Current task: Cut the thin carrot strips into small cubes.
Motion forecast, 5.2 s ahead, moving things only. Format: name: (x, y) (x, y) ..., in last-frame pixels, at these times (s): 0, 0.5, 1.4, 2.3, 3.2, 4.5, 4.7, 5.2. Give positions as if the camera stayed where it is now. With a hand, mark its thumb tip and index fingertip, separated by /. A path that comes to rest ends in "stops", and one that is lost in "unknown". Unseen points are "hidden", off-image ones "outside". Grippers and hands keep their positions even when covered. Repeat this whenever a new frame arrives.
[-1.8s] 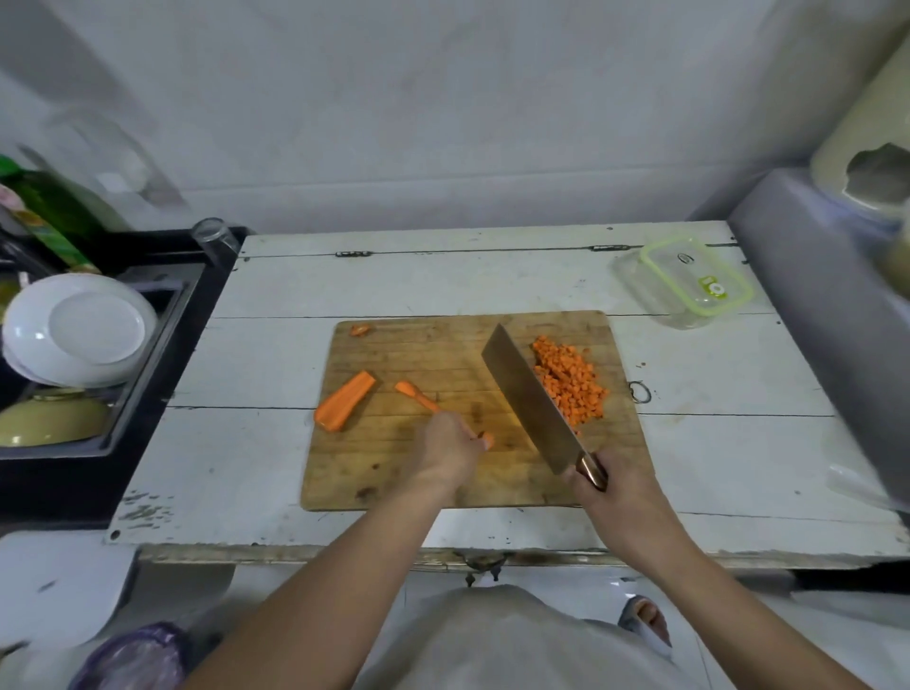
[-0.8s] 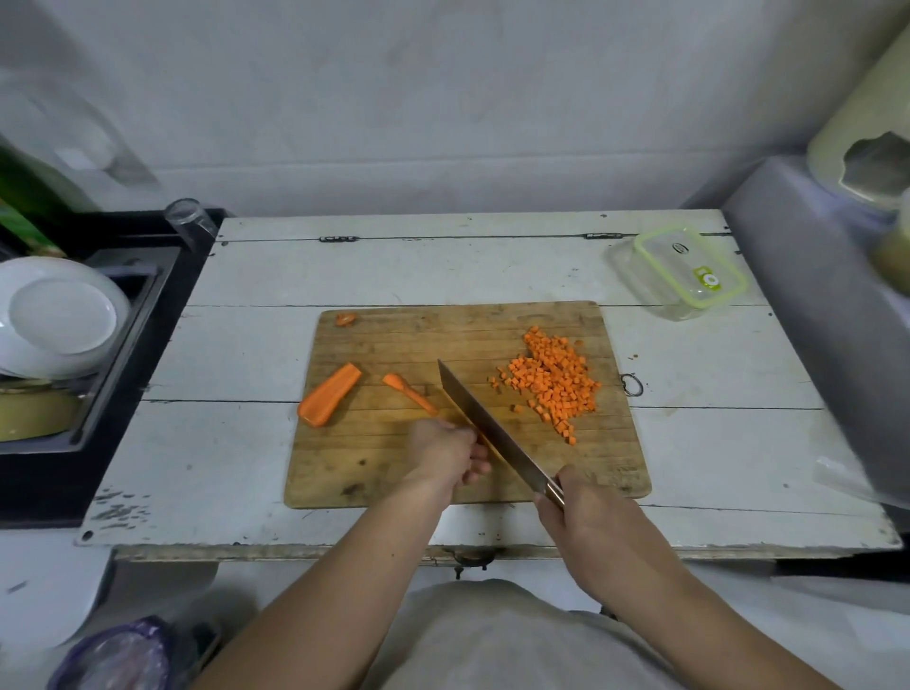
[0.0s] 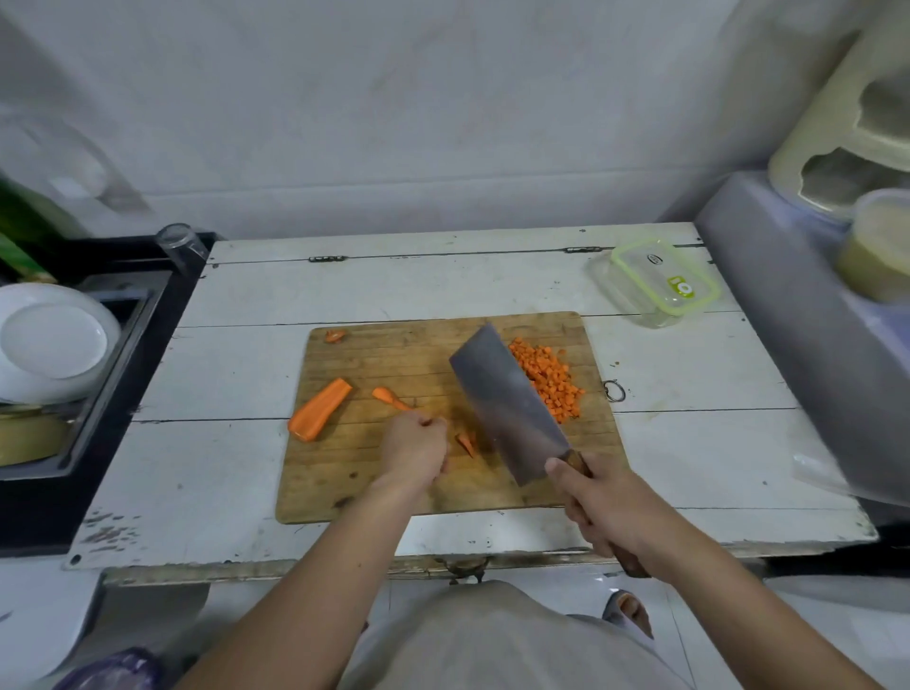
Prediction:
steel cleaver: (512, 408) (546, 387) (504, 424) (471, 393) (486, 407) (496, 401) (503, 404) (481, 424)
short thin carrot strip: (465, 444) (468, 442) (473, 439) (474, 441) (472, 440) (480, 448) stops
left hand: (437, 418)/(445, 432) (476, 445)/(489, 449) (469, 453)/(468, 453) (469, 444)/(470, 446) (466, 443)/(464, 447) (476, 448)/(481, 429) (479, 450)/(479, 444) (474, 448)/(475, 453)
right hand: (550, 458)/(572, 489) (577, 444)/(594, 477) (539, 475)/(558, 504) (504, 452)/(519, 469) (522, 470)/(539, 491) (525, 465)/(540, 493) (535, 467)/(548, 493) (518, 486)/(535, 500)

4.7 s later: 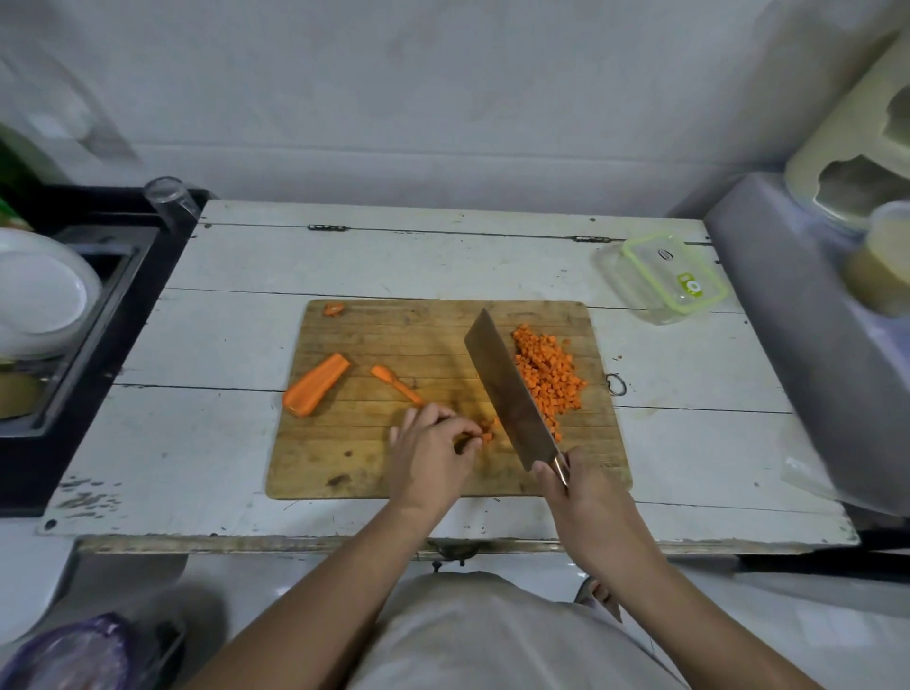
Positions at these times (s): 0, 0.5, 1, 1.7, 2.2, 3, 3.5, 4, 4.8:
steel cleaver: (510, 391) (486, 410) (488, 407) (504, 381) (472, 415) (516, 377) (524, 374) (496, 379) (467, 422)
long thin carrot strip: (395, 384) (395, 384) (395, 384) (395, 384) (403, 400) (484, 440) (469, 436) (452, 440) (454, 438)
left hand: (479, 436)/(480, 430) (474, 434)/(475, 439) (469, 438)/(467, 437) (461, 434)/(466, 427) (388, 404)/(396, 391) (469, 454)/(474, 463) (477, 436)/(454, 429) (446, 428)/(448, 444) (443, 427)/(438, 428)
right hand: (539, 457)/(550, 484) (520, 475)/(536, 490) (526, 474)/(545, 495) (533, 447)/(543, 470) (501, 478)/(517, 506) (541, 435)/(559, 465) (551, 434)/(568, 460) (527, 434)/(544, 462) (518, 476)/(542, 495)

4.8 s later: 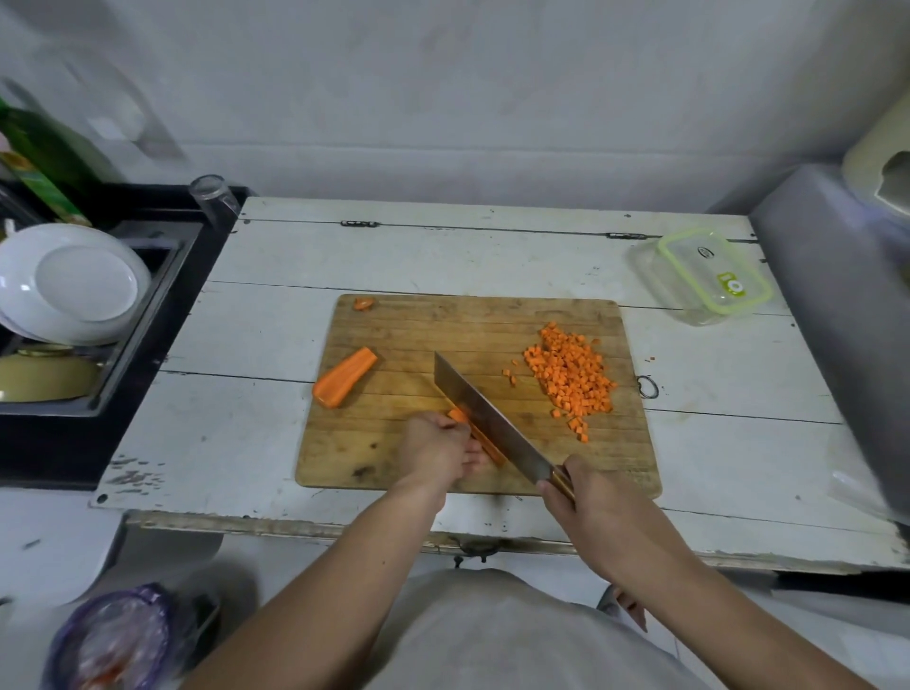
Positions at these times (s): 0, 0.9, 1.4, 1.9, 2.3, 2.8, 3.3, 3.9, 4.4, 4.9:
steel cleaver: (491, 420) (467, 401) (488, 396) (481, 416) (486, 403) (483, 421) (484, 391) (481, 418) stops
right hand: (540, 476)/(565, 497) (507, 453)/(531, 464) (530, 456)/(552, 474) (527, 474)/(552, 489) (534, 458)/(555, 474) (533, 478)/(556, 491) (518, 447)/(537, 463) (526, 479)/(549, 494) (516, 477)/(538, 487) (517, 473)/(541, 485)

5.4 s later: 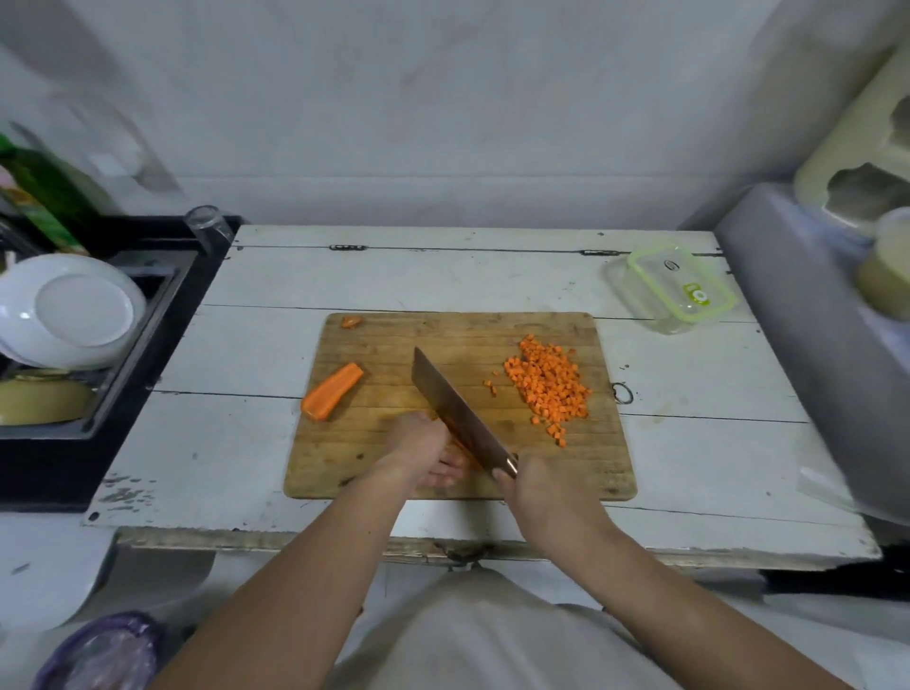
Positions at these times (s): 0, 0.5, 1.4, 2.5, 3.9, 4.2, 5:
steel cleaver: (461, 411) (498, 417) (566, 372) (500, 388) (486, 409) (498, 374) (488, 391)
long thin carrot strip: (459, 447) (463, 450) (492, 453) (470, 412) (469, 416) stops
left hand: (446, 427)/(441, 423) (442, 431)/(437, 423) (476, 396)/(450, 403) (447, 425)/(452, 423) (461, 425)/(468, 425) (457, 426)/(467, 416) (456, 428)/(466, 417)
right hand: (494, 464)/(517, 471) (533, 465)/(549, 480) (590, 424)/(609, 455) (521, 440)/(531, 463) (516, 465)/(535, 482) (523, 430)/(541, 445) (519, 452)/(538, 470)

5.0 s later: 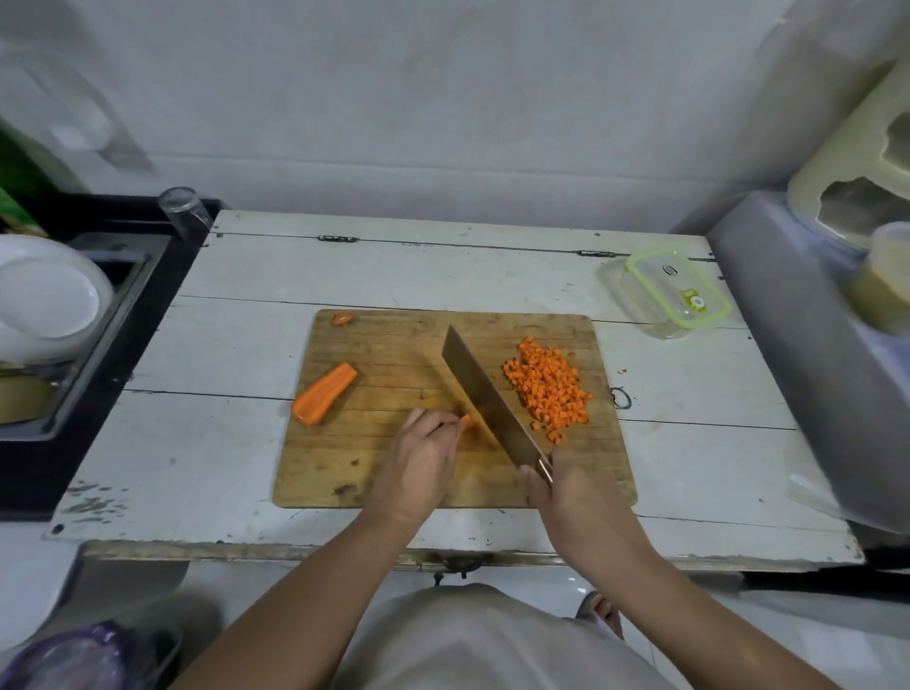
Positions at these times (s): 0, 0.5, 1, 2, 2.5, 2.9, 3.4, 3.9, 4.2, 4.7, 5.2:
steel cleaver: (493, 398) (469, 375) (469, 410) (477, 382) (437, 389) (497, 379) (449, 386) (461, 415) (465, 380) (432, 384) (462, 411)
long thin carrot strip: (464, 423) (463, 422) (460, 423) (451, 426) (450, 428) (449, 429) (460, 430) (457, 432) (455, 437) stops
left hand: (455, 434)/(466, 422) (452, 442)/(464, 429) (444, 445)/(458, 428) (436, 457)/(454, 435) (433, 454)/(451, 444) (432, 460)/(452, 434) (439, 453)/(459, 440) (441, 454)/(457, 438) (442, 460)/(456, 438) (438, 462)/(453, 445) (444, 462)/(449, 445)
right hand: (526, 463)/(544, 481) (498, 432)/(517, 443) (500, 467)/(518, 477) (504, 441)/(522, 454) (474, 443)/(496, 450) (529, 433)/(545, 444) (485, 443)/(505, 449) (499, 472)/(522, 476) (495, 438)/(514, 446) (470, 441)/(493, 450) (501, 468)/(521, 483)

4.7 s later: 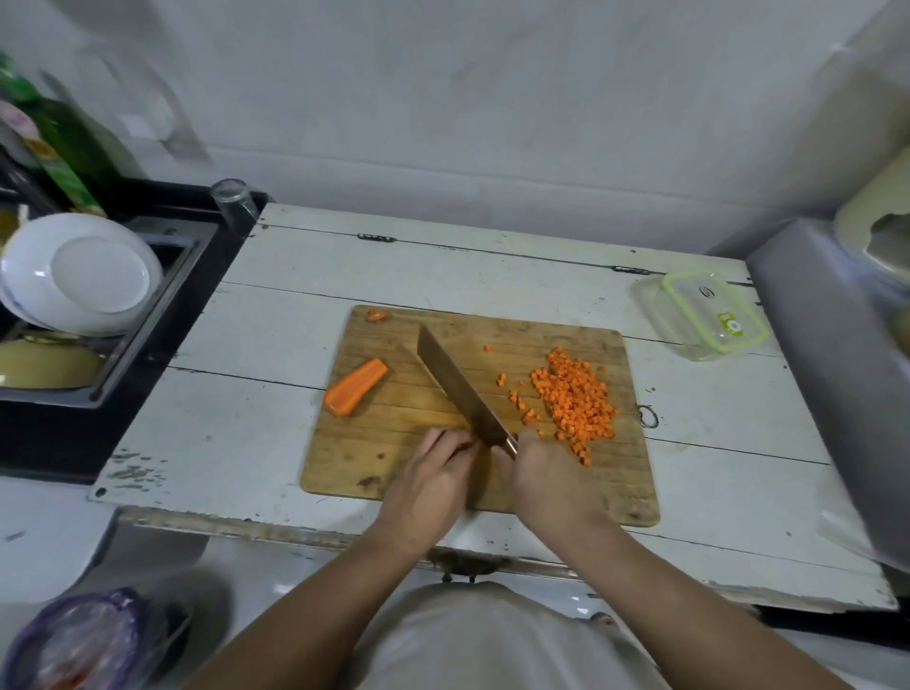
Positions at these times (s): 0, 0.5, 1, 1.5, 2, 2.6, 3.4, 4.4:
steel cleaver: (462, 386) (490, 414) (488, 392) (503, 391) (488, 404) (483, 391) (481, 409) (466, 429)
left hand: (461, 463)/(477, 447) (467, 463)/(473, 447) (462, 455)/(460, 450) (480, 443)/(478, 422) (470, 442)/(461, 435) (463, 444)/(460, 449) (461, 450)/(460, 450) (355, 423)/(349, 392)
right hand: (496, 444)/(518, 455) (526, 474)/(545, 491) (516, 450)/(535, 462) (529, 454)/(545, 471) (517, 467)/(537, 487) (512, 453)/(530, 465) (516, 474)/(537, 496) (500, 490)/(518, 509)

